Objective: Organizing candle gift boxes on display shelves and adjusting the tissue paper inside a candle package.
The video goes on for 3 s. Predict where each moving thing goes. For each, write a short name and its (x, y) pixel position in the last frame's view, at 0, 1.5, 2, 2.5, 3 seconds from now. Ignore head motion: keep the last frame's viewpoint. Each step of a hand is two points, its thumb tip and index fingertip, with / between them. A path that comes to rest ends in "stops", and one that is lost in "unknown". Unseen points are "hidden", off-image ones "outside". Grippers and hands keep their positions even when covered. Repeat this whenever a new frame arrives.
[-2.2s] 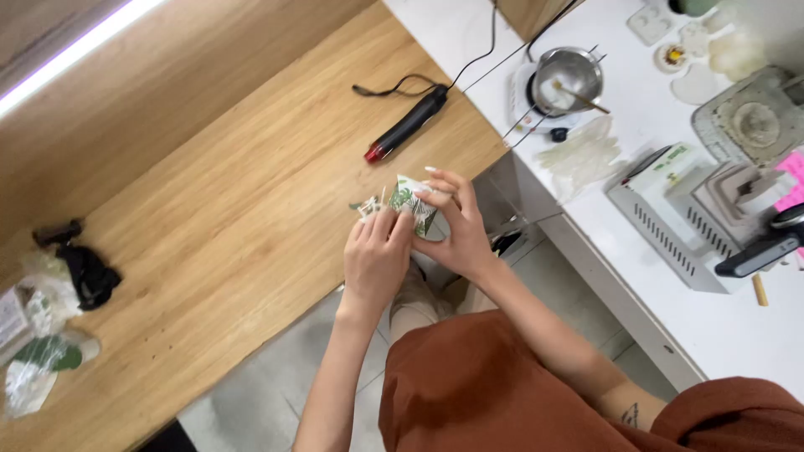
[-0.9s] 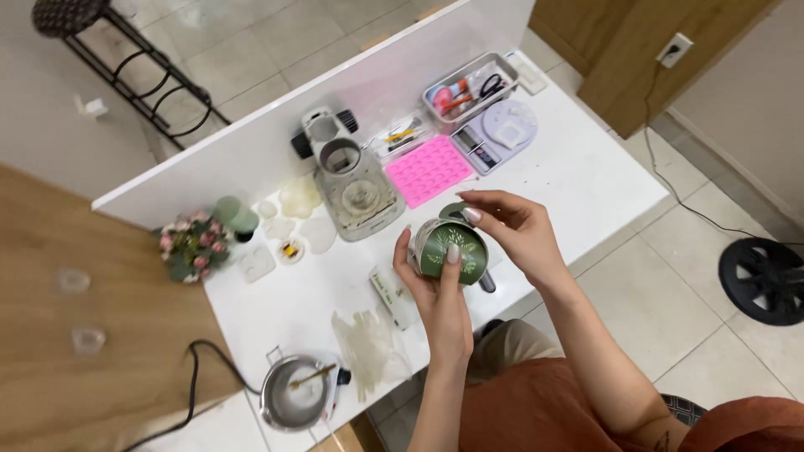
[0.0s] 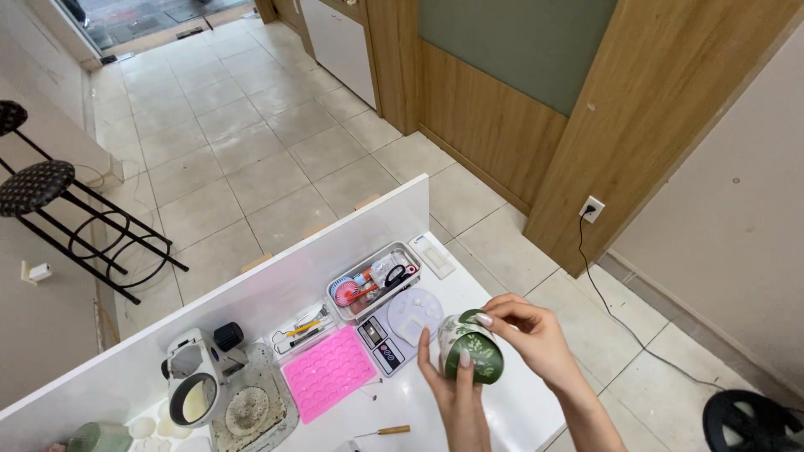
green and white leaf-print gift box: (470, 349) (599, 150) (499, 53) (429, 10) (359, 5)
left hand: (463, 350)/(422, 330) (559, 156)/(573, 142) (467, 83)/(474, 80) (386, 63)/(388, 64) (309, 53)/(313, 56)
right hand: (489, 321)/(482, 321) (617, 128)/(612, 127) (508, 39)/(503, 38) outside outside

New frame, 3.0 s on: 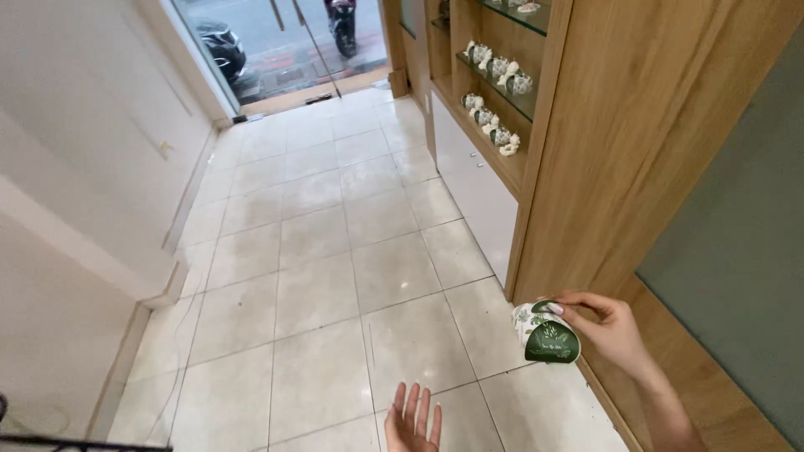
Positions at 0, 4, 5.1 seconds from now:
green and white leaf-print gift box: (546, 333) outside (572, 12)
left hand: (390, 403)/(403, 385) (459, 98)/(469, 107) (452, 102)/(462, 114)
right hand: (564, 311)/(556, 302) outside (570, 29)/(596, 14)

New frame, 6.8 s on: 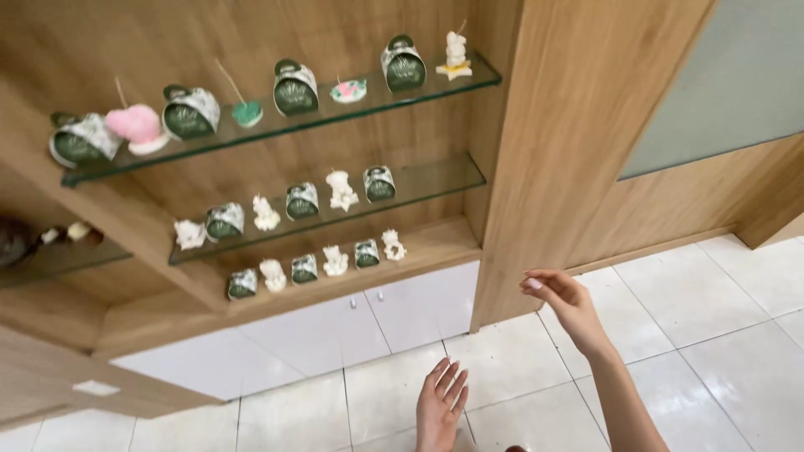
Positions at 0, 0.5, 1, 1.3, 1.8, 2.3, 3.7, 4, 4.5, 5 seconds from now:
left hand: (437, 372)/(448, 361) outside outside outside (487, 250)/(465, 223) (480, 120)/(442, 84) (474, 102)/(435, 70) (474, 100)/(435, 69) (504, 159)/(476, 106) (499, 172)/(472, 119)
right hand: (534, 288)/(525, 282) (626, 438)/(609, 417) outside outside (572, 290)/(563, 278) (504, 33)/(487, 12) (457, 69)/(441, 57) (455, 69)/(435, 54) (410, 90)/(363, 38) (420, 92)/(370, 43)

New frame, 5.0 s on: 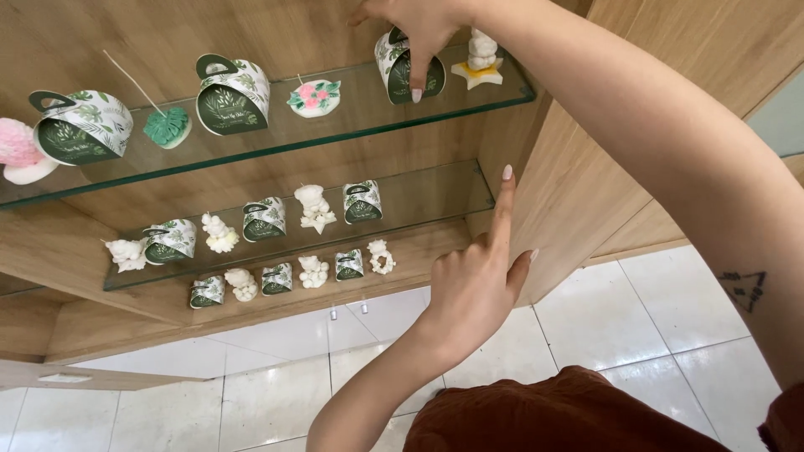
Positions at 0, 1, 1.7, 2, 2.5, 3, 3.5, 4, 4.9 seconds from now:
round pink and green flower candle: (314, 97) (317, 100) (336, 90) stops
left hand: (529, 257)/(498, 173) (480, 290)/(444, 213) (459, 302)/(426, 228) (471, 335)/(445, 255) outside outside outside outside (181, 240)/(181, 205)
right hand: (423, 95)/(354, 14) (320, 109)/(287, 58) (338, 107)/(305, 67) (309, 91)/(257, 39) (571, 327)/(592, 301) outside outside outside (355, 256)/(346, 206)

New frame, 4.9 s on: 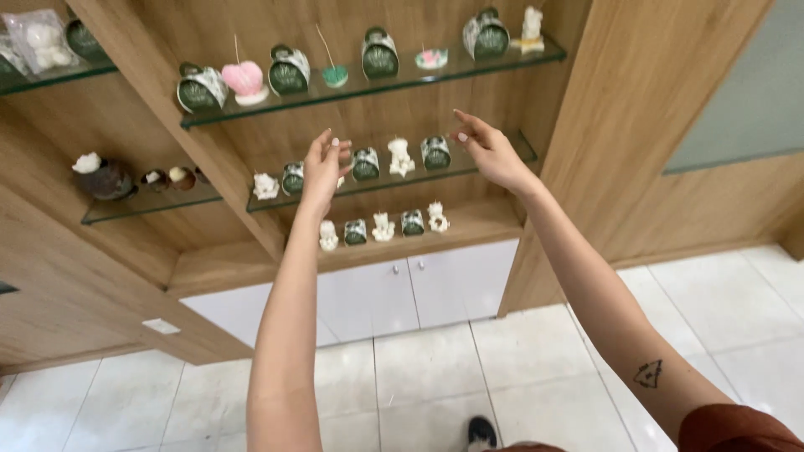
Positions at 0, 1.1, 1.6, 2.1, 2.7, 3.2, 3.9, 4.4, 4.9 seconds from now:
green and white leaf-print gift box: (289, 70) (289, 70) (289, 70) (289, 70) (289, 70) (289, 70) (289, 70) (295, 74) (305, 74)
left hand: (339, 145)/(334, 131) (365, 34)/(371, 47) (370, 45)/(378, 55) (313, 73)/(322, 79) (315, 81)/(325, 91) (321, 78)/(332, 91) (227, 87)/(242, 82) (256, 84)/(270, 91) (262, 83)/(272, 97)
right hand: (459, 140)/(453, 112) (422, 63)/(413, 45) (421, 64)/(415, 43) (372, 96)/(378, 78) (359, 102)/(362, 87) (358, 104)/(361, 88) (326, 99)/(327, 85) (316, 109)/(318, 94) (319, 110)/(320, 94)

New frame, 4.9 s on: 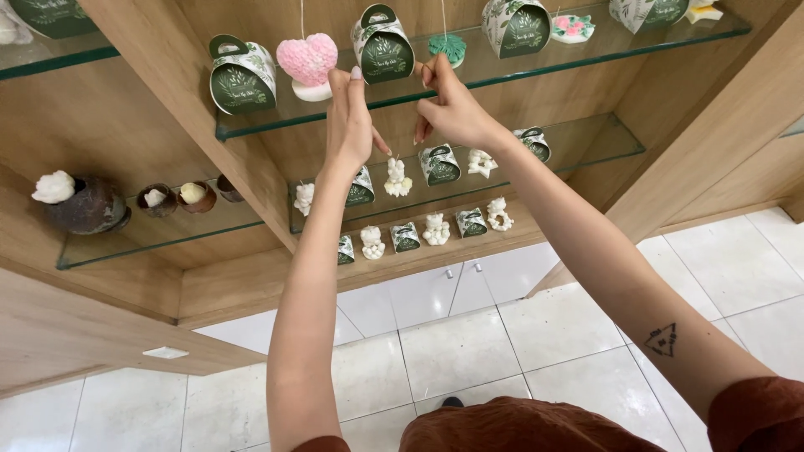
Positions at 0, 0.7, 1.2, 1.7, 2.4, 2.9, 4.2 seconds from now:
left hand: (354, 69)/(358, 88) (410, 364)/(399, 364) outside outside outside outside/(318, 421) (300, 253)/(293, 230)
right hand: (422, 105)/(429, 82) (519, 326)/(526, 317) outside outside outside (673, 437)/(660, 390) (311, 79)/(312, 33)

